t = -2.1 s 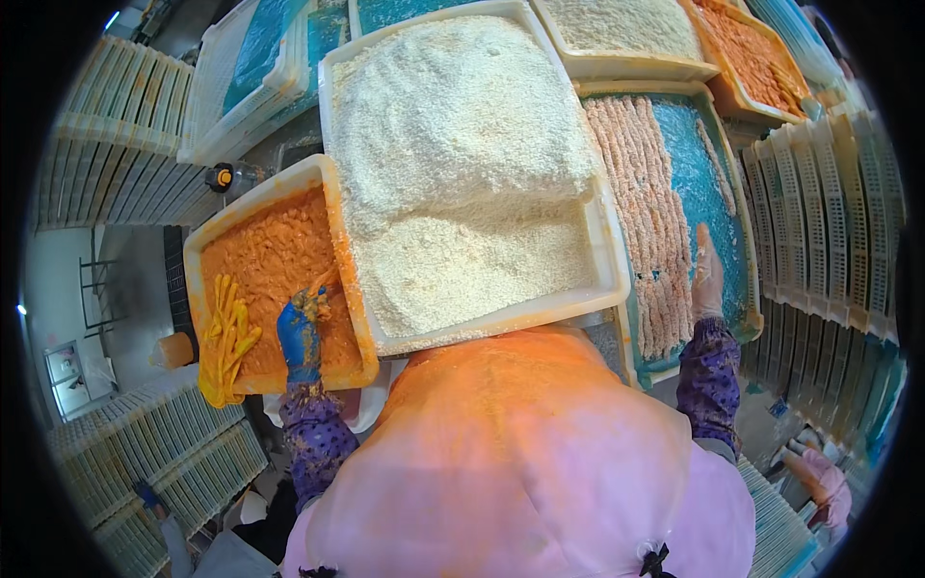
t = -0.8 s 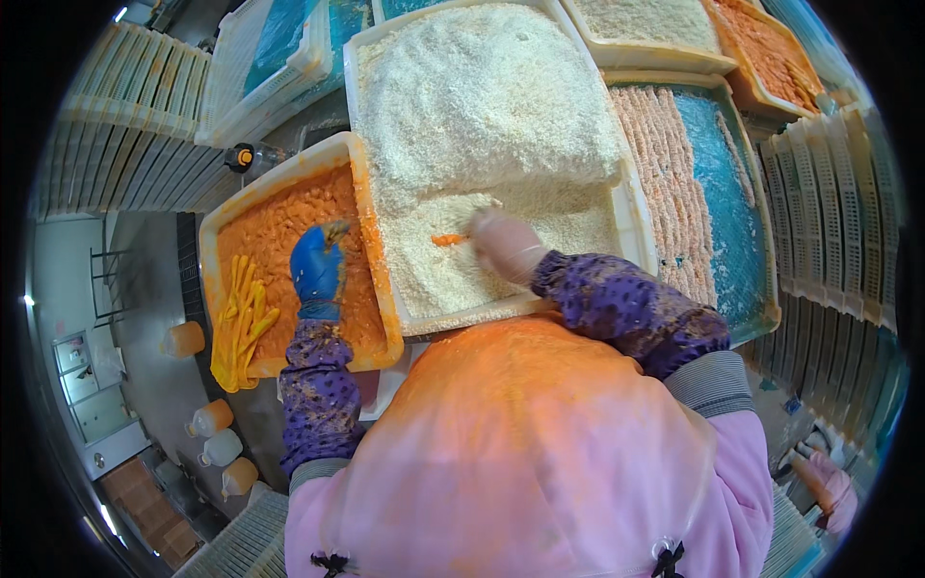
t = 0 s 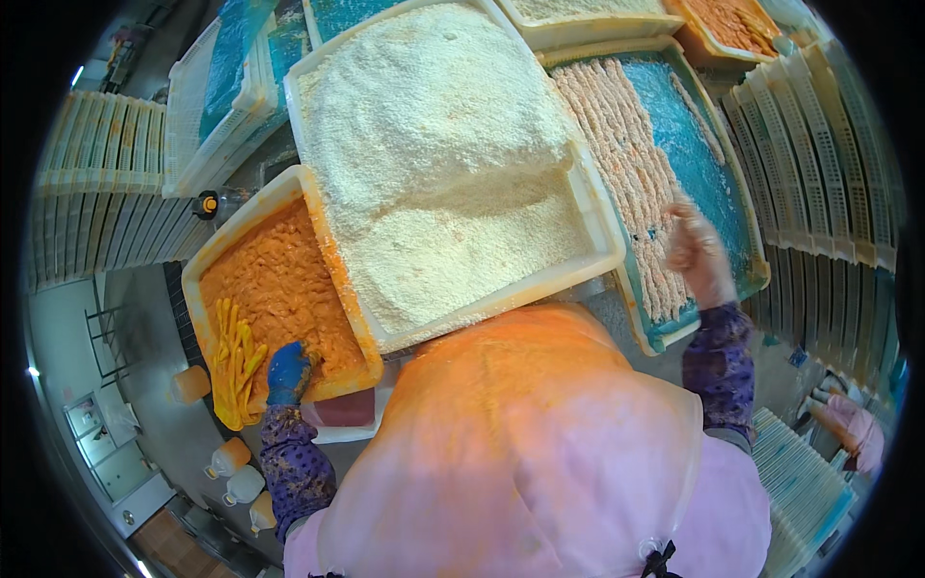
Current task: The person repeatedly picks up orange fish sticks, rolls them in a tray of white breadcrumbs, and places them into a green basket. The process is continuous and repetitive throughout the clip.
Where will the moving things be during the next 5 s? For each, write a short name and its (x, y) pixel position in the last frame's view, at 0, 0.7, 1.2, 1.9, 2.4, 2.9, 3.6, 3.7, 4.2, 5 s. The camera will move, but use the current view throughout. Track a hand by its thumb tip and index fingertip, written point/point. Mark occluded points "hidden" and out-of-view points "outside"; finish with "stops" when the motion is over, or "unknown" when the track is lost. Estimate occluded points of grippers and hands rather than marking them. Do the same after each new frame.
orange fish stick: hidden (292, 324) (294, 294) (432, 237) (445, 244) (684, 237) (704, 262) (702, 258) (702, 258) hidden
orange fish stick: hidden hidden hidden hidden hidden hidden hidden (282, 320) (311, 308) (450, 249)
left hand: (312, 355)/(302, 348) (293, 330)/(294, 321) (263, 318)/(262, 299) (364, 235)/(363, 225) (291, 329)/(289, 321) (290, 342)/(283, 334) (269, 336)/(273, 329) (269, 329)/(271, 317) (283, 328)/(281, 315) (345, 257)/(343, 248)
right hand: (689, 210)/(669, 208) (574, 216)/(561, 194) (509, 239)/(493, 234) (500, 238)/(504, 198) (438, 255)/(446, 227) (695, 209)/(679, 206) (717, 227)/(707, 224) (714, 206)/(701, 197) (461, 281)/(443, 259) (501, 248)/(502, 213)

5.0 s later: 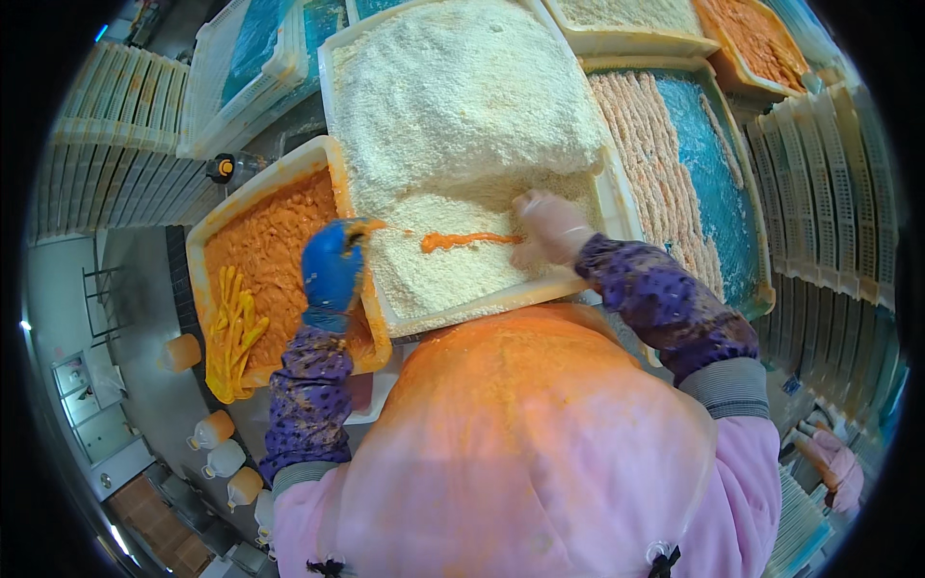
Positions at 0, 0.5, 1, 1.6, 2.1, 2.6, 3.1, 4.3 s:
orange fish stick: (470, 240) (472, 248) (689, 134) (661, 111) (668, 114) (668, 114) hidden hidden
orange fish stick: hidden hidden hidden hidden (283, 316) (420, 242) (427, 235) (427, 235)
left hand: (364, 236)/(363, 226) (329, 321)/(325, 317) (320, 336)/(315, 325) (333, 359)/(328, 355) (286, 315)/(285, 307) (416, 242)/(412, 238) (365, 339)/(364, 328) (322, 350)/(326, 338)
right hand: (521, 244)/(525, 210) (465, 265)/(472, 244) (702, 105)/(676, 104) (670, 87)/(660, 84) (681, 152)/(682, 130) (533, 228)/(520, 208) (489, 240)/(472, 230) (550, 217)/(544, 202)

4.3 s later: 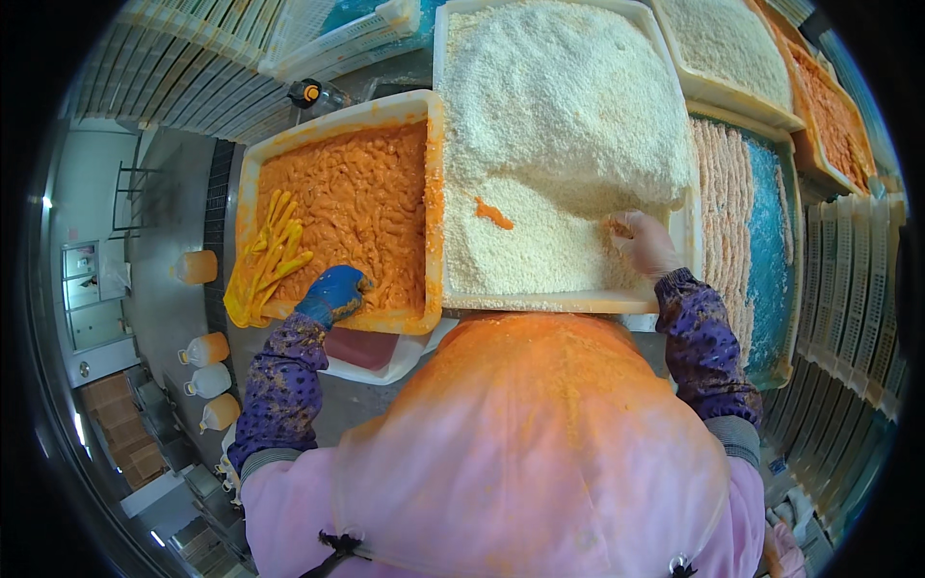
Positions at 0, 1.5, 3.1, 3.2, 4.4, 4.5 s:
orange fish stick: hidden (481, 209) (493, 226) (499, 224) hidden hidden
left hand: (358, 300)/(365, 290) (465, 218)/(486, 207) (486, 241)/(489, 234) (501, 238)/(501, 231) (413, 217)/(413, 205) (415, 217)/(414, 205)
right hand: (617, 236)/(615, 221) (608, 212)/(604, 210) (614, 214)/(605, 207) (613, 213)/(604, 206) (573, 239)/(571, 209) (570, 253)/(570, 212)

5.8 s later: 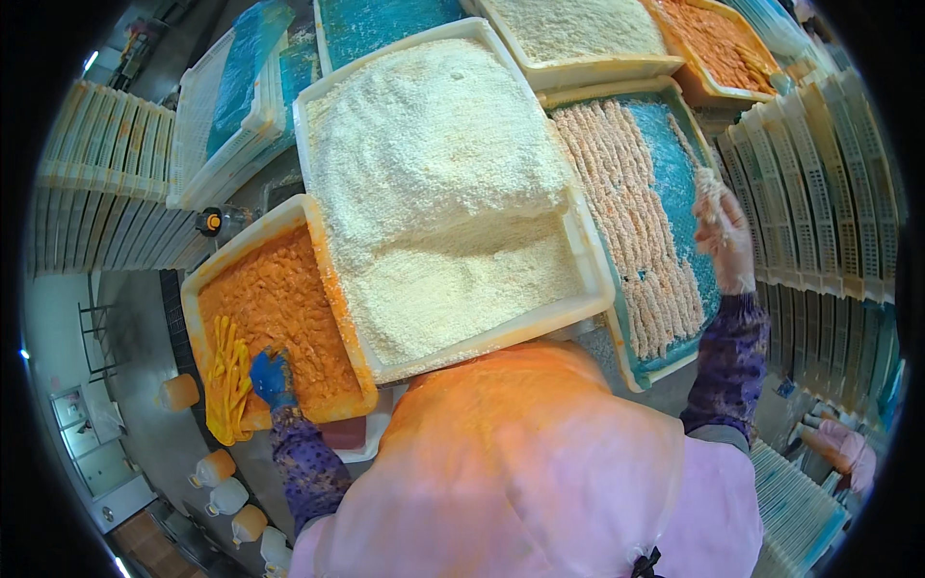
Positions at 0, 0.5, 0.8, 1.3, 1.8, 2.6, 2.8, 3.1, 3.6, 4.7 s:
orange fish stick: (710, 199) (671, 206) (671, 207) (668, 209) (667, 214) hidden hidden hidden hidden hidden
orange fish stick: hidden hidden hidden (288, 334) (290, 337) (459, 289) (432, 286) (533, 281) (691, 275) hidden
left hand: (281, 349)/(273, 346) (287, 340)/(278, 349) (286, 344)/(274, 345) (290, 350)/(287, 344) (275, 355)/(275, 345) (367, 275)/(369, 271) (310, 284)/(309, 273) (286, 332)/(281, 319) (291, 350)/(283, 339) (311, 354)/(299, 336)
right hand: (711, 197)/(702, 181) (675, 216)/(686, 209) (681, 213)/(690, 204) (673, 209)/(674, 197) (697, 231)/(685, 221) (525, 267)/(523, 246) (453, 300)/(451, 279) (455, 309)/(461, 287) (701, 242)/(683, 246) (453, 279)/(442, 259)

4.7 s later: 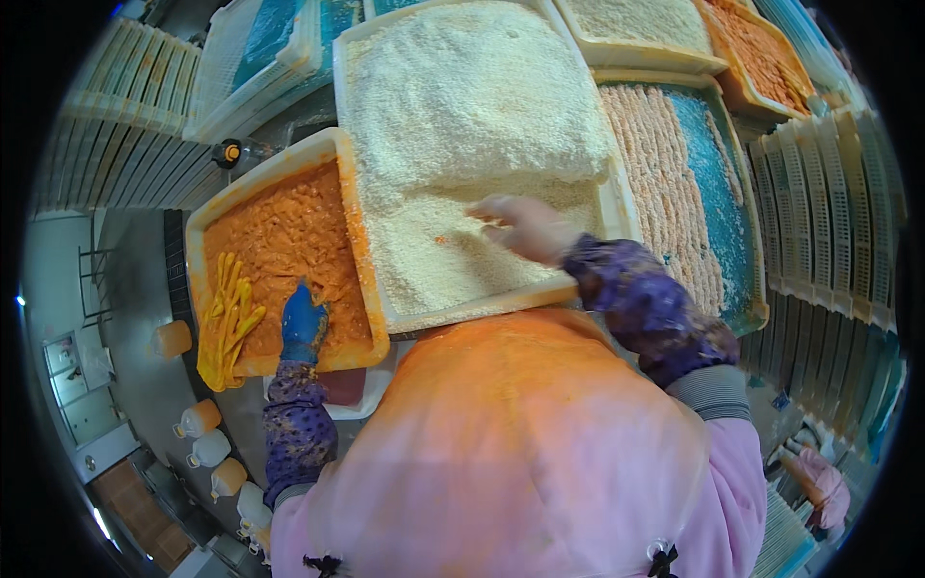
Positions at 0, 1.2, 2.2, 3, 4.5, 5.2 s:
orange fish stick: hidden (426, 243) (455, 245) (728, 128) hidden hidden
orange fish stick: hidden hidden hidden hidden (324, 291) (481, 249)
left hand: (319, 301)/(309, 282) (355, 234)/(358, 216) (351, 256)/(341, 259) (326, 265)/(331, 258) (311, 293)/(315, 283) (440, 264)/(443, 253)
right hand: (485, 233)/(474, 212) (506, 220)/(497, 209) (458, 265)/(453, 233) (731, 118)/(726, 109) (427, 301)/(412, 262) (549, 209)/(550, 192)

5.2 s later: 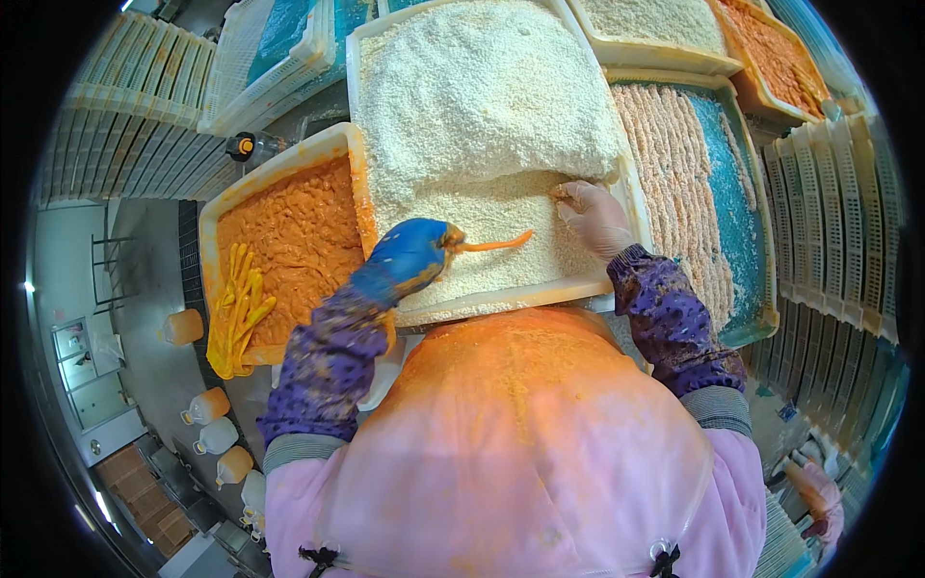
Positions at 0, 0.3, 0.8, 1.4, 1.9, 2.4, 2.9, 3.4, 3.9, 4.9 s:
orange fish stick: (493, 244) (466, 241) (471, 257) (769, 224) (732, 252) hidden hidden hidden hidden hidden
orange fish stick: hidden hidden hidden hidden hidden (333, 260) (338, 269) (451, 224) (441, 225) (478, 226)
left hand: (451, 258)/(454, 247) (392, 209)/(394, 200) (335, 297)/(333, 294) (330, 309)/(315, 308) (332, 321)/(326, 313) (315, 270)/(319, 261) (321, 269)/(326, 268) (416, 225)/(423, 217) (366, 335)/(362, 317) (339, 279)/(349, 267)
right hand: (562, 207)/(564, 190) (510, 252)/(517, 222) (463, 272)/(472, 253) (762, 207)/(755, 202) (733, 219)/(730, 217) (518, 235)/(505, 210) (561, 238)/(537, 224) (567, 203)/(557, 181) (467, 247)/(462, 220) (553, 207)/(550, 192)

